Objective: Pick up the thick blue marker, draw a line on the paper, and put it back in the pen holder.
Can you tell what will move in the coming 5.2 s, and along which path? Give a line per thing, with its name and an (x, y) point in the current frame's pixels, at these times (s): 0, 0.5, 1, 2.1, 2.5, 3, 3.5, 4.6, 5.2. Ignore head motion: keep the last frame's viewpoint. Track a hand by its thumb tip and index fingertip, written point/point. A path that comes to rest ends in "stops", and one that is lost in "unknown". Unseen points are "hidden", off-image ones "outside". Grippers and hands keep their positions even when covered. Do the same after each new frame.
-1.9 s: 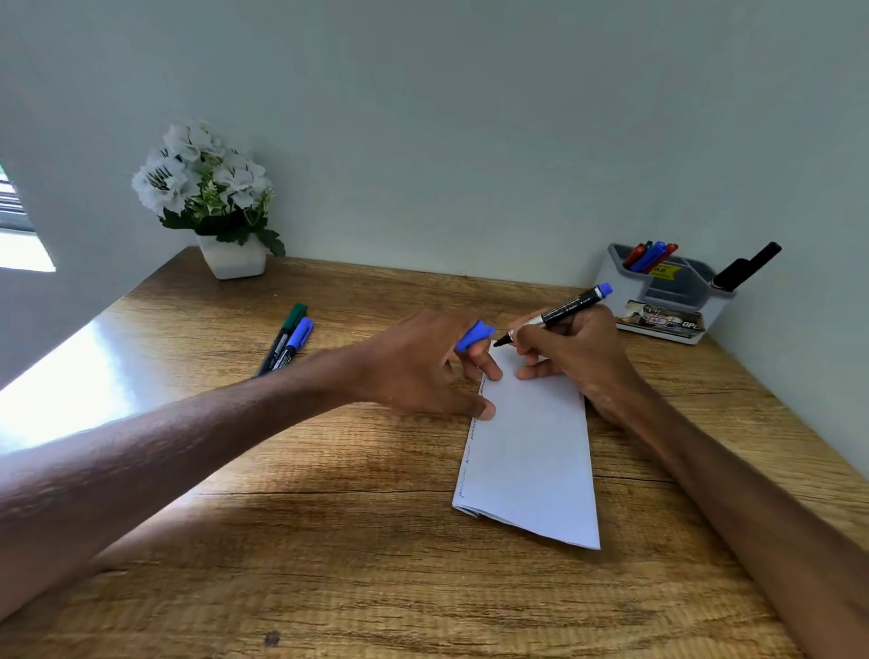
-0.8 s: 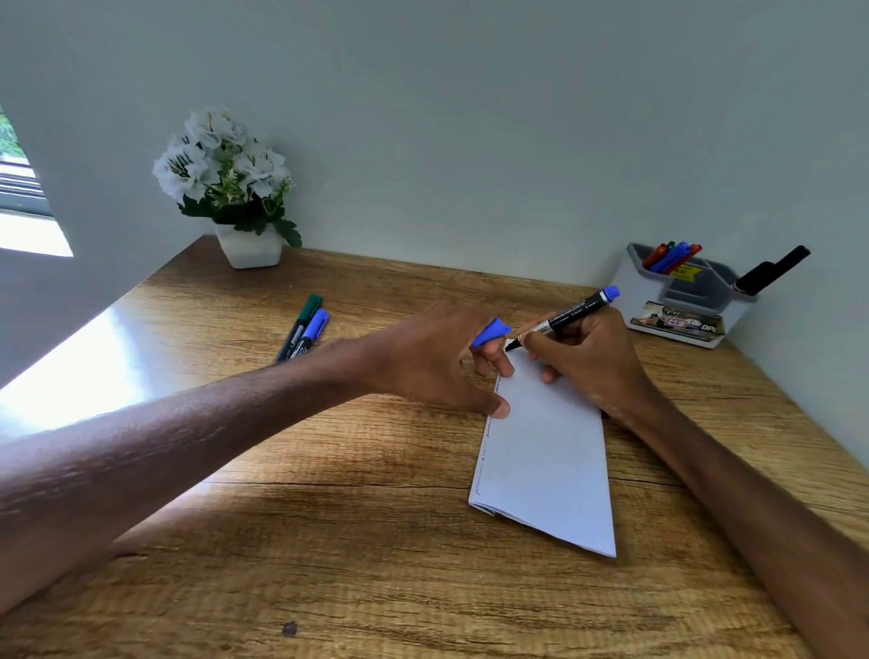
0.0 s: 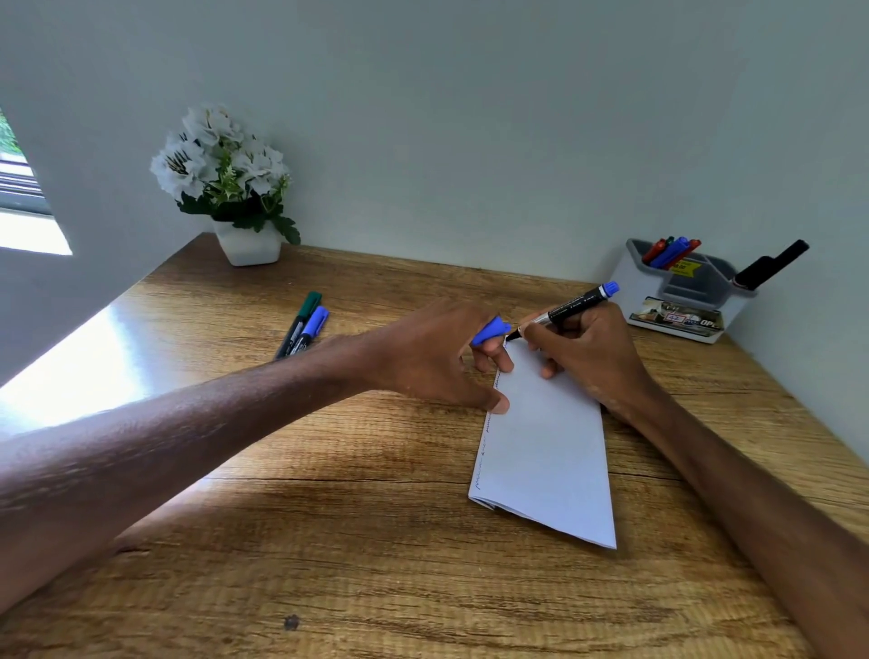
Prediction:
thick blue marker: (563, 312) (565, 313) (594, 298) (575, 303) (571, 303) (573, 313) (550, 298) (788, 235) (753, 257)
thick blue marker cap: (489, 332) (490, 333) (496, 312) (496, 306) (493, 303) (495, 317) (521, 271) (829, 210) (761, 249)
left hand: (509, 399)/(497, 352) (507, 401)/(497, 354) (529, 344)/(486, 340) (509, 319)/(508, 309) (513, 320)/(520, 311) (512, 333)/(512, 341) (514, 273)/(518, 269) (646, 385)/(642, 370) (649, 387)/(637, 370)
right hand: (532, 327)/(530, 334) (531, 324)/(531, 333) (555, 297)/(549, 288) (556, 304)/(543, 296) (550, 310)/(542, 291) (543, 324)/(536, 304) (559, 317)/(556, 287) (804, 228)/(828, 196) (765, 269)/(773, 225)

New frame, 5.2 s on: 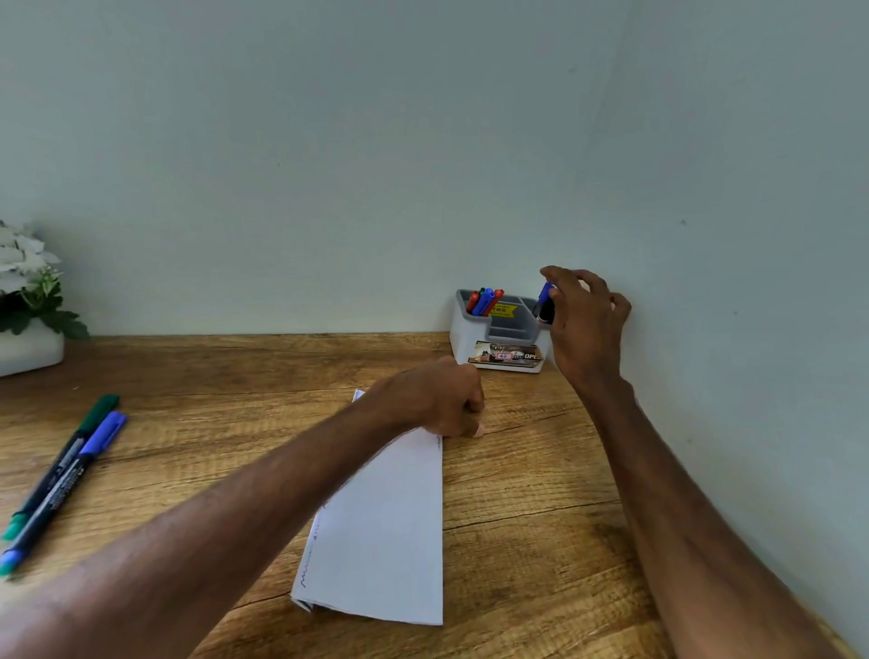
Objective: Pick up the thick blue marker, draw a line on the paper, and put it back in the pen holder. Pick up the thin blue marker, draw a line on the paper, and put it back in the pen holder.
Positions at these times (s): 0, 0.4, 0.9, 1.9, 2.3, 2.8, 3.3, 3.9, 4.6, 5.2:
thin blue marker: (62, 488) (62, 488) (62, 488) (62, 488) (52, 503) (138, 476) (219, 422) (243, 476) (347, 390) (396, 523)
thin blue marker cap: (105, 433) (105, 433) (105, 433) (105, 433) (128, 436) (223, 404) (294, 346) (228, 448) (221, 454) (271, 455)
left hand: (485, 426)/(477, 410) (484, 427)/(478, 409) (469, 423)/(458, 423) (49, 436)/(20, 439) (109, 455)/(79, 464) (196, 449)/(160, 477) (218, 453)/(212, 454) (220, 467)/(233, 393) (230, 469)/(200, 501) (305, 587)/(286, 482)
right hand: (556, 307)/(553, 271) (554, 305)/(554, 271) (483, 298)/(469, 285) (276, 439)/(257, 428) (323, 392)/(310, 378) (272, 421)/(261, 417) (284, 371)/(269, 364) (245, 458)/(229, 441) (367, 362)/(321, 352) (355, 477)/(337, 480)

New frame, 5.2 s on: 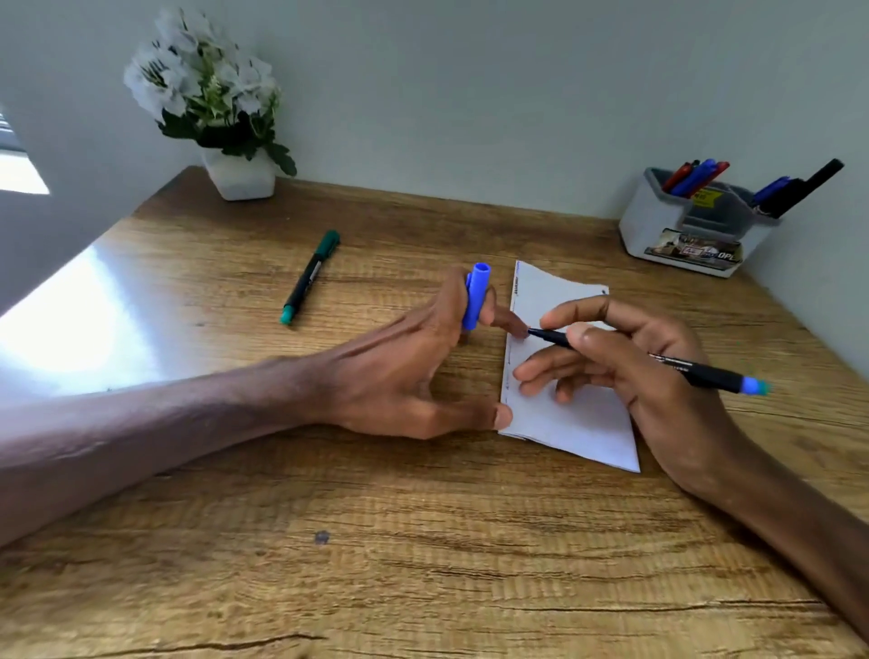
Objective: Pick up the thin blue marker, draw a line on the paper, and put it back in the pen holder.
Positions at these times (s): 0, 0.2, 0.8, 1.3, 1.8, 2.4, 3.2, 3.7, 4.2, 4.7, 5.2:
thin blue marker: (649, 361) (636, 366) (623, 355) (620, 362) (620, 361) (620, 354) (618, 347) (651, 324) (643, 319) (617, 327) (596, 355)
thin blue marker cap: (475, 295) (480, 302) (478, 306) (479, 308) (480, 309) (480, 310) (479, 310) (466, 281) (478, 309) (491, 325) (499, 349)
left hand: (514, 409)/(498, 317) (512, 413)/(489, 323) (512, 422)/(488, 327) (511, 424)/(485, 329) (513, 424)/(486, 331) (513, 427)/(488, 330) (512, 428)/(486, 333) (492, 314)/(478, 313) (480, 319)/(480, 312) (487, 328)/(495, 311) (503, 345)/(503, 338)
right hand: (570, 324)/(544, 326) (560, 335)/(530, 354) (534, 402)/(527, 404) (534, 412)/(526, 417) (532, 407)/(523, 412) (535, 396)/(526, 400) (535, 383)/(529, 388) (558, 341)/(544, 338) (586, 309)/(571, 303) (556, 328)/(556, 321) (515, 367)/(524, 344)

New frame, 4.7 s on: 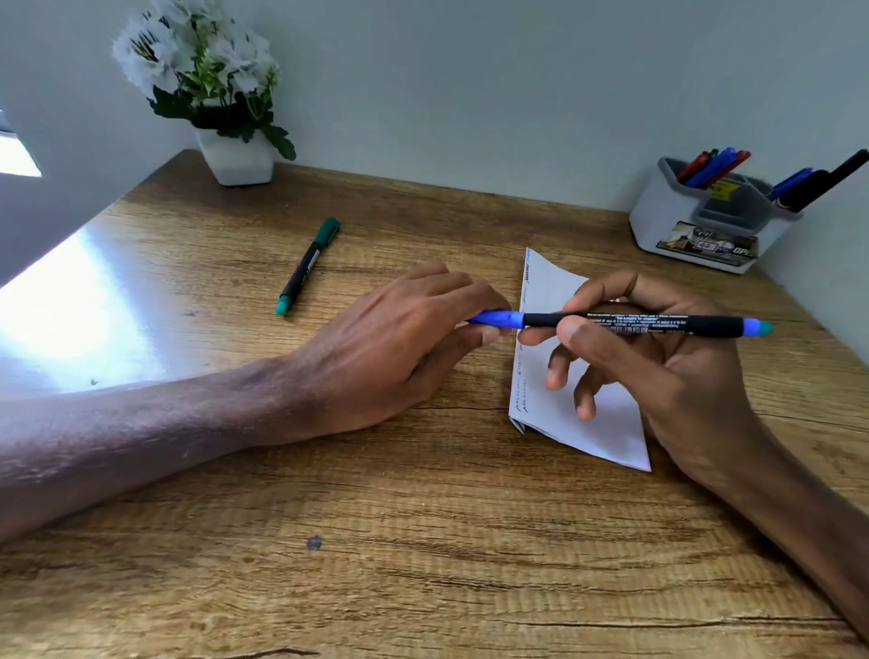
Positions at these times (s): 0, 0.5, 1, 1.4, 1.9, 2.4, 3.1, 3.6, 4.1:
thin blue marker: (631, 323) (609, 353) (562, 281) (566, 276) (688, 223) (863, 150) (838, 134) (788, 179) (788, 179)
thin blue marker cap: (497, 319) (505, 345) (486, 291) (488, 258) (692, 152) outside outside (795, 174) (795, 174)
left hand: (493, 322)/(501, 305) (509, 341)/(510, 334) (494, 300)/(494, 308) (495, 266)/(490, 283) (671, 168)/(652, 159) (635, 322)/(634, 304) (628, 325)/(635, 307) stops
right hand: (567, 324)/(566, 317) (522, 365)/(532, 340) (670, 251)/(613, 264) (656, 272)/(610, 255) (699, 249)/(662, 242) (805, 188)/outside (849, 118)/outside (826, 155)/(834, 118) (800, 133)/(813, 95)

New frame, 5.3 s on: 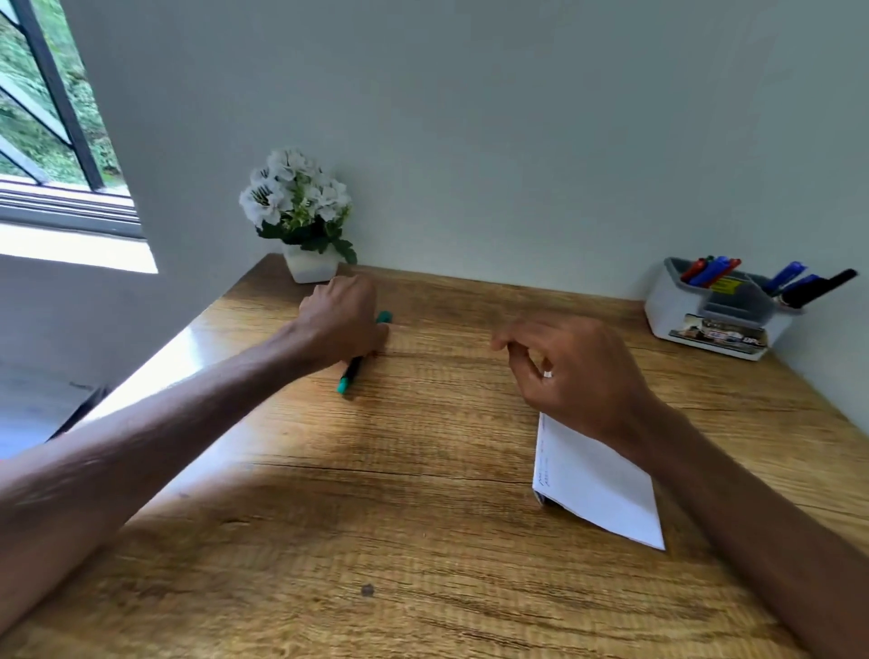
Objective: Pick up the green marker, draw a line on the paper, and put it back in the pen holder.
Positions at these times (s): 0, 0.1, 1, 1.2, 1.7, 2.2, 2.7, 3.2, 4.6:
green marker: (361, 353) (363, 352) (536, 334) (538, 342) (541, 347) (607, 344) (650, 420) (638, 414) (630, 414)
green marker cap: (383, 318) (387, 315) (495, 331) (495, 338) (497, 341) (492, 332) (517, 362) (525, 366) (524, 368)
left hand: (380, 324)/(366, 319) (385, 322)/(365, 324) (495, 337)/(497, 320) (502, 343)/(509, 320) (495, 350)/(489, 327) (522, 375)/(504, 352) (548, 478)/(549, 391) (540, 485)/(529, 389) (541, 481)/(528, 391)
right hand: (515, 351)/(494, 345) (514, 352)/(495, 346) (524, 336)/(509, 327) (512, 344)/(501, 339) (507, 342)/(499, 341) (607, 340)/(571, 312) (598, 394)/(561, 405) (568, 441)/(564, 442) (557, 444)/(559, 449)

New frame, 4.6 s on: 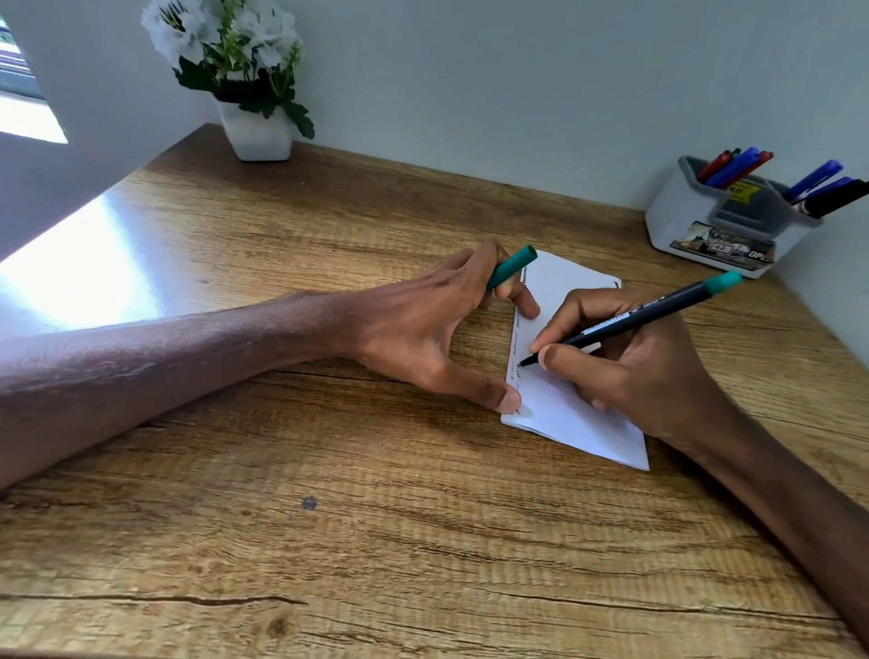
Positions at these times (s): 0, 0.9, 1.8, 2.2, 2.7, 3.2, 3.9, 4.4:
green marker: (631, 318) (668, 295) (632, 283) (608, 292) (593, 248) (730, 212) outside (827, 170)
green marker cap: (511, 266) (511, 256) (524, 279) (514, 290) (510, 249) (712, 180) outside (841, 158)
left hand: (519, 391)/(512, 294) (535, 338)/(530, 292) (520, 282)/(521, 275) (520, 295)/(514, 296) (515, 263)/(523, 260) (692, 211)/(690, 168) (644, 303)/(640, 289) (644, 301)/(637, 290)
right hand: (540, 353)/(542, 358) (567, 311)/(564, 312) (589, 283)/(586, 270) (561, 299)/(564, 284) (605, 258)/(601, 233) (713, 212)/(721, 187) outside (864, 147)/(845, 137)

